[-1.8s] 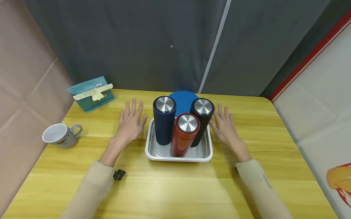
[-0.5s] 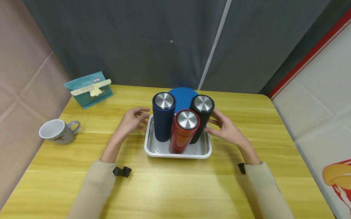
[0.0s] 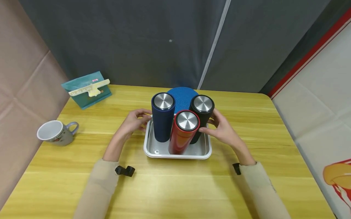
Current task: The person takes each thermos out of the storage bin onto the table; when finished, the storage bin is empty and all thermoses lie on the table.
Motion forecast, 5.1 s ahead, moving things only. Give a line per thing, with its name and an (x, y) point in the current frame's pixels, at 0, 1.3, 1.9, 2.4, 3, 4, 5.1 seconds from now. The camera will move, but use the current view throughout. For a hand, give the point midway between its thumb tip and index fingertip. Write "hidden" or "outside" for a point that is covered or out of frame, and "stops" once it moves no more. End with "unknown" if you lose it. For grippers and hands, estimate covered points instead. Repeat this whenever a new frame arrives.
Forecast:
black thermos: (201, 117) (205, 105) (214, 94) (225, 89) (221, 104) stops
right hand: (201, 118) (208, 105) (218, 91) (230, 86) (225, 102) (227, 104) (233, 109)

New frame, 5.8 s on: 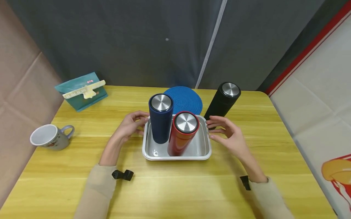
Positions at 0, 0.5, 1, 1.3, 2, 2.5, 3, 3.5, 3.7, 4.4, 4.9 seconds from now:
red thermos: (182, 134) (182, 134) (182, 135) (182, 135) (189, 129) (198, 119) (213, 112) (225, 108) (231, 109) (247, 109) (248, 108)
right hand: (210, 127) (190, 135) (182, 134) (184, 136) (190, 128) (200, 120) (214, 113) (228, 109) (233, 110) (251, 109) (252, 106)

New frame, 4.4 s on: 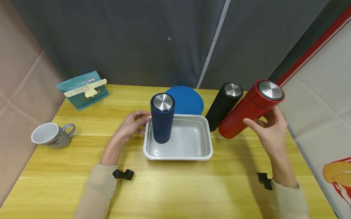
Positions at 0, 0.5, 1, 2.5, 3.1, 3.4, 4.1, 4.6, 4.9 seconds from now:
red thermos: (250, 109) (250, 108) (245, 109) (243, 110) (244, 109) (239, 109) stops
right hand: (253, 110) (255, 107) (249, 108) (245, 108) (246, 110) (247, 114) (245, 124) (221, 121) (197, 121)

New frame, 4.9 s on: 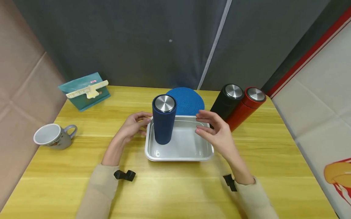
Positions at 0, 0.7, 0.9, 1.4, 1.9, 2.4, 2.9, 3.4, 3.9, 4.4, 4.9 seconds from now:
navy blue thermos: (164, 120) (164, 120) (164, 120) (164, 120) (164, 120) (165, 120) (169, 119) (182, 111) (207, 107) (228, 106) (245, 114)
right hand: (198, 122) (171, 120) (168, 119) (165, 118) (165, 118) (167, 118) (170, 117) (185, 110) (212, 104) (234, 104) (252, 113)

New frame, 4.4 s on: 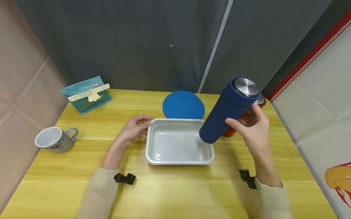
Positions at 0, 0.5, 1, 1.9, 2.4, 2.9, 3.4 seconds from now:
navy blue thermos: (228, 111) (245, 119) (256, 126) (268, 119) (264, 115) stops
right hand: (234, 108) (253, 118) (264, 125) (275, 117) (272, 113) (269, 113) (267, 113)

